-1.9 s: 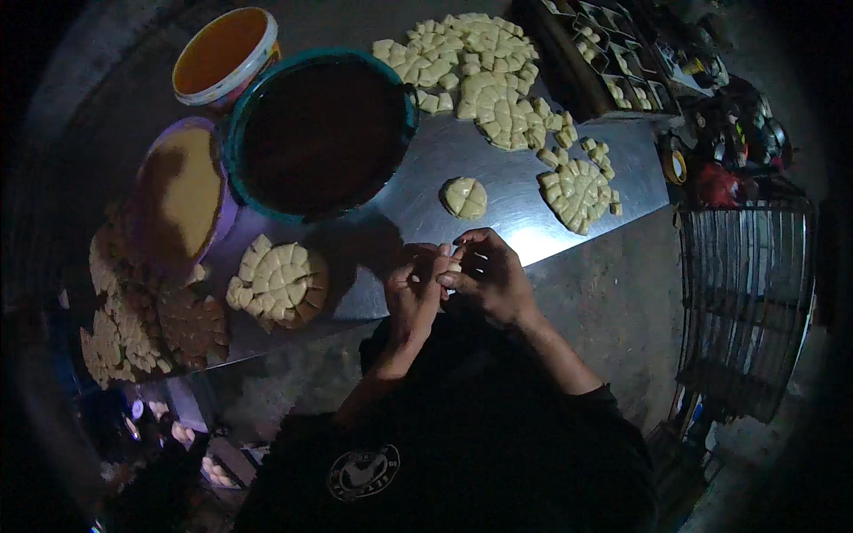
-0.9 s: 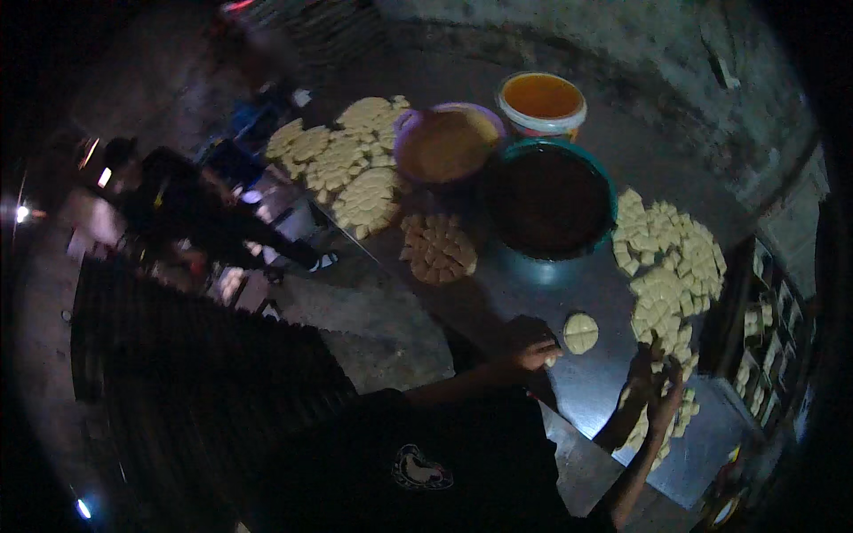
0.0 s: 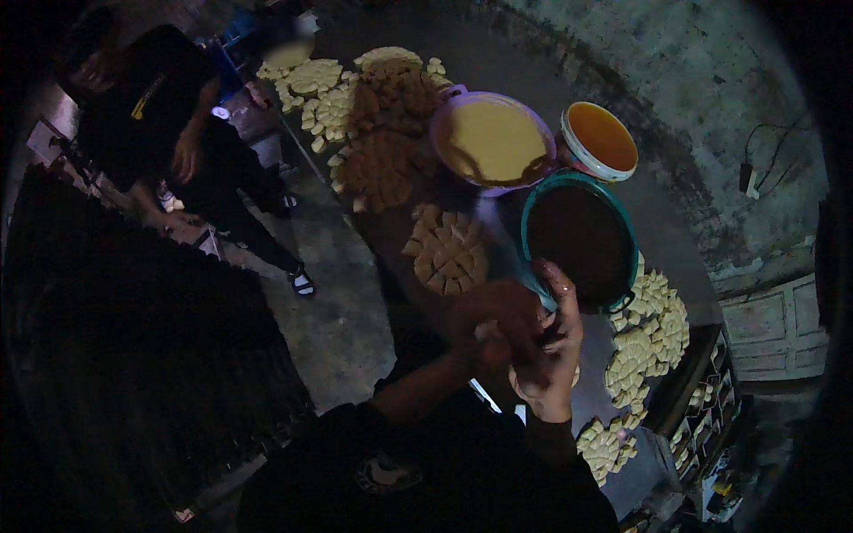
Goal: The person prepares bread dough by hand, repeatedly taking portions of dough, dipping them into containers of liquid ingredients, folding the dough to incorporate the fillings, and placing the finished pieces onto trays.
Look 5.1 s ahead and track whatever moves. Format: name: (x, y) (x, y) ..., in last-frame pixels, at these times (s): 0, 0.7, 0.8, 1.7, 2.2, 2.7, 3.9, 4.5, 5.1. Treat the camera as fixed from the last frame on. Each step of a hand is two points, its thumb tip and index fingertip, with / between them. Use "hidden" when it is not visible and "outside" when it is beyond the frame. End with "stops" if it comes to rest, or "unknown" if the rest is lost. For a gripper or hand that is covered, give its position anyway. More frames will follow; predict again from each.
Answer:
small dough piece: (488, 330) hidden hidden (527, 324) (590, 402) (568, 445) hidden (530, 383) hidden
left hand: (512, 349)/(532, 337) (434, 245)/(433, 234) (433, 250)/(431, 239) (494, 319)/(512, 308) (578, 415)/(581, 381) (566, 418)/(568, 411) (485, 385)/(490, 381) (527, 393)/(536, 374) (565, 407)/(572, 394)
right hand: (501, 321)/(543, 262) (496, 185)/(489, 176) (499, 182)/(492, 172) (553, 331)/(554, 310) (582, 414)/(589, 407) (577, 452)/(582, 445) (482, 394)/(501, 385) (536, 399)/(544, 386) (610, 416)/(612, 416)

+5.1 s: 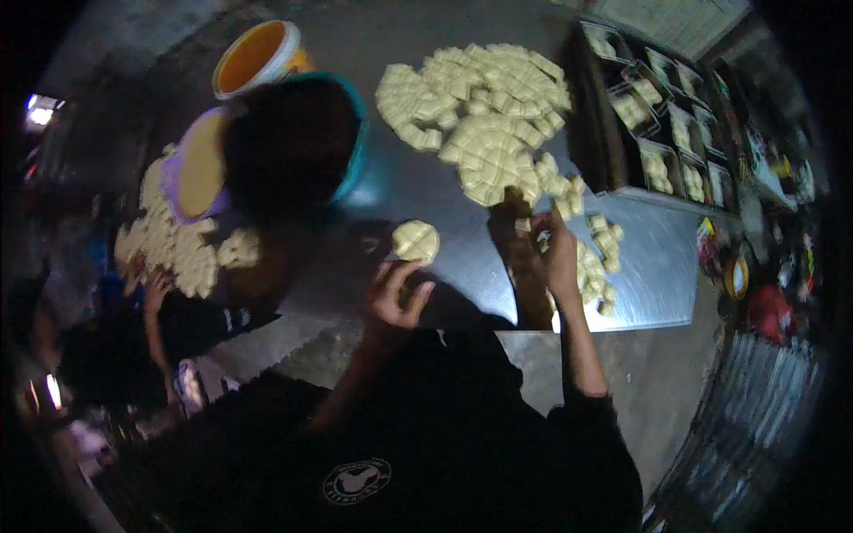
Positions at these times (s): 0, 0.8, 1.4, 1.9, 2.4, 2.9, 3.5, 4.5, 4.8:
small dough piece: (524, 225) (249, 314) (208, 203) (197, 146) (191, 237) (275, 314) (388, 403) (397, 278) (398, 278)
left hand: (429, 283)/(422, 265) (282, 328)/(292, 293) (239, 216)/(234, 200) (202, 214)/(214, 196) (202, 251)/(218, 222) (307, 309)/(284, 279) (395, 360)/(394, 337) (396, 269)/(404, 261) (394, 271)/(392, 256)
right hand: (529, 231)/(536, 227) (285, 293)/(269, 226) (268, 71)/(249, 70) (204, 121)/(208, 115) (228, 241)/(215, 212) (335, 322)/(306, 307) (398, 393)/(390, 373) (426, 288)/(426, 271) (468, 275)/(467, 262)

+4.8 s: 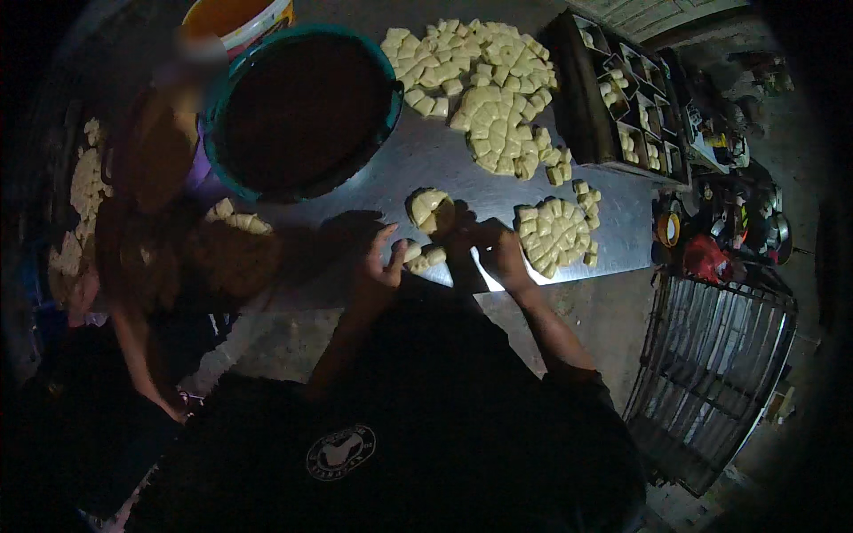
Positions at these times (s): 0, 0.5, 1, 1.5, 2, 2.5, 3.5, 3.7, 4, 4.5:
small dough piece: hidden (545, 176) (461, 259) (360, 358) (156, 205) (171, 168) (388, 293) (448, 306) (531, 323) (516, 330)
left hand: (400, 244)/(393, 228) (466, 215)/(456, 199) (491, 235)/(479, 220) (399, 377)/(397, 325) (214, 269)/(202, 261) (215, 253)/(221, 238) (384, 313)/(357, 274) (420, 298)/(435, 273) (512, 298)/(505, 281) (499, 322)/(493, 299)
right hand: (475, 239)/(472, 227) (550, 177)/(546, 167) (504, 217)/(485, 199) (364, 336)/(310, 265) (167, 202)/(152, 201) (171, 173)/(168, 166) (411, 315)/(398, 303) (478, 329)/(469, 323) (552, 329)/(554, 326) (527, 348)/(532, 318)

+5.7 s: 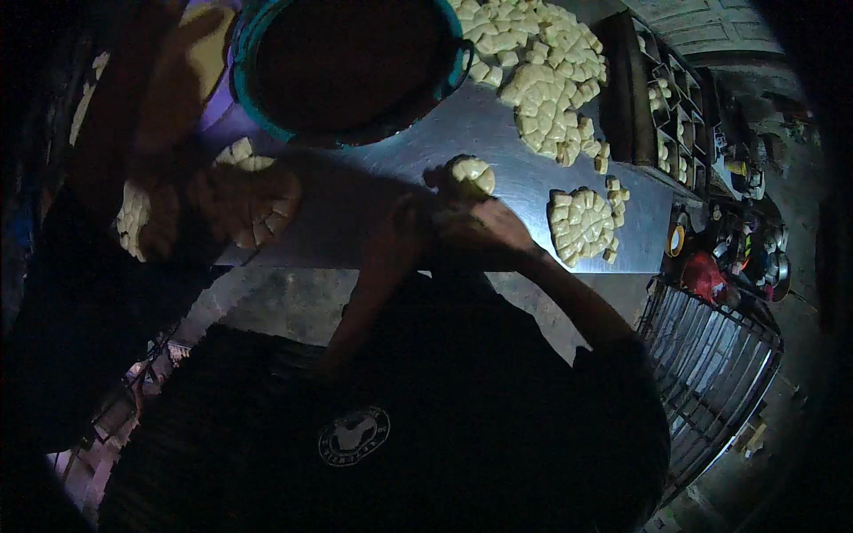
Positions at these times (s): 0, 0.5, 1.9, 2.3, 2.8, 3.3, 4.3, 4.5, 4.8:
small dough piece: hidden hidden (617, 187) (662, 220) (495, 291) (341, 120) (392, 205) (447, 195) (530, 220)
left hand: (418, 213)/(414, 195) (383, 237)/(375, 217) (599, 236)/(603, 226) (651, 220)/(662, 203) (529, 358)/(550, 294) (356, 187)/(321, 166) (335, 208)/(371, 181) (421, 225)/(423, 191) (523, 237)/(511, 198)
right hand: (471, 237)/(460, 223) (425, 226)/(416, 215) (618, 194)/(618, 184) (657, 228)/(664, 206) (501, 265)/(504, 162) (364, 136)/(324, 104) (431, 185)/(418, 152) (475, 221)/(465, 181) (534, 248)/(537, 231)

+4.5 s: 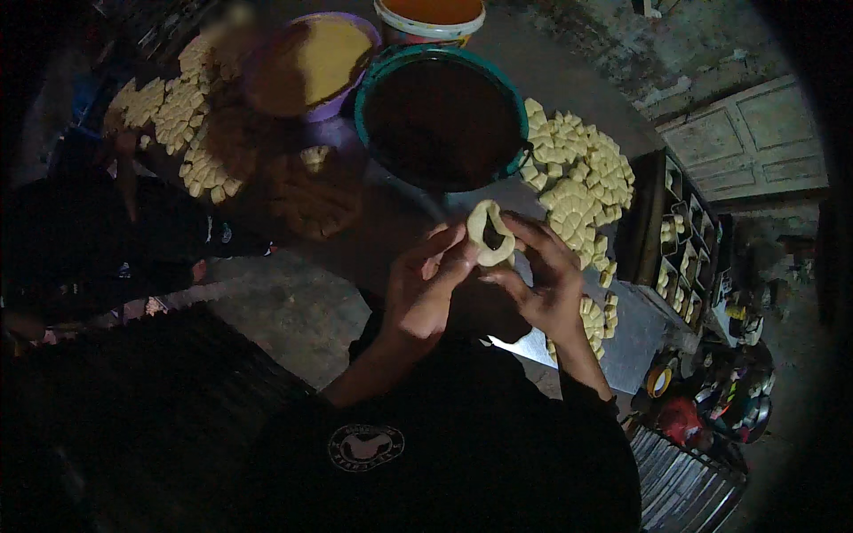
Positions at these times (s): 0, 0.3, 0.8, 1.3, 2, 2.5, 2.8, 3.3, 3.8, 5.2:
small dough piece: (489, 233) (524, 269) (537, 312) hidden hidden (448, 274) stops
left hand: (464, 246)/(473, 225) (531, 286)/(530, 255) (537, 309)/(537, 290) (501, 311)/(504, 291) (491, 296)/(488, 280) (412, 262)/(405, 244) (419, 261)/(416, 246) (447, 268)/(443, 255) (444, 266)/(438, 248) (452, 280)/(458, 266)
right hand: (501, 262)/(505, 226) (536, 301)/(542, 285) (575, 330)/(566, 324) (533, 358)/(539, 337) (497, 311)/(504, 289) (481, 289)/(478, 271) (488, 292)/(485, 273) (498, 305)/(494, 285) (499, 300)/(497, 281) (502, 298)/(503, 286)

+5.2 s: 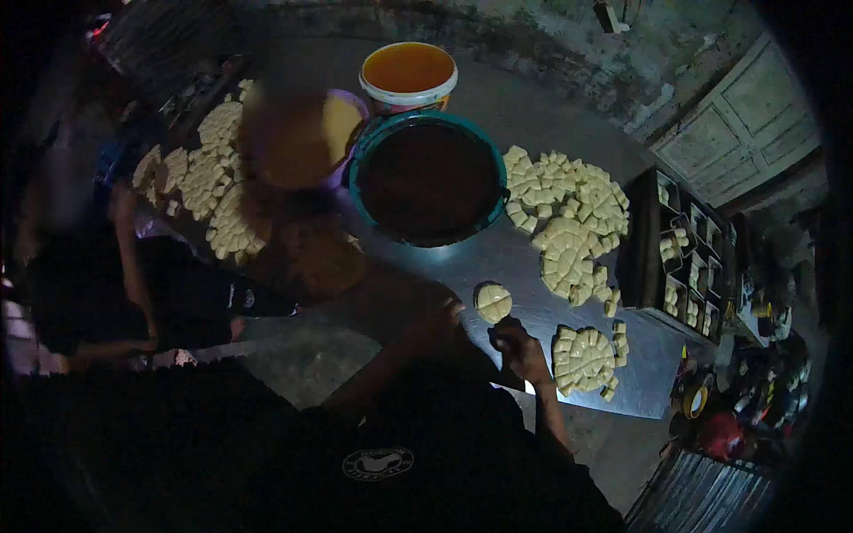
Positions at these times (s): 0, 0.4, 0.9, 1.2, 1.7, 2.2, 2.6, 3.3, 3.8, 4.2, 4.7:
small dough piece: hidden (545, 244) (516, 276) (504, 304) (505, 312) (507, 322) (443, 243) (432, 217) (387, 262) (367, 265) (391, 302)
left hand: (458, 328)/(463, 315) (457, 331)/(463, 314) (472, 303)/(473, 283) (490, 314)/(487, 297) (509, 335)/(514, 320) (511, 373)/(529, 312) (410, 282)/(407, 264) (379, 276)/(386, 271) (369, 274)/(394, 264) (369, 290)/(367, 259) (382, 286)/(391, 276)
right hand: (506, 340)/(506, 329) (541, 260)/(538, 247) (525, 273)/(520, 270) (501, 314)/(503, 300) (502, 330)/(496, 311) (524, 322)/(520, 277) (457, 241)/(446, 223) (436, 228)/(427, 216) (395, 253)/(397, 228) (391, 288)/(372, 266) (401, 317)/(381, 300)

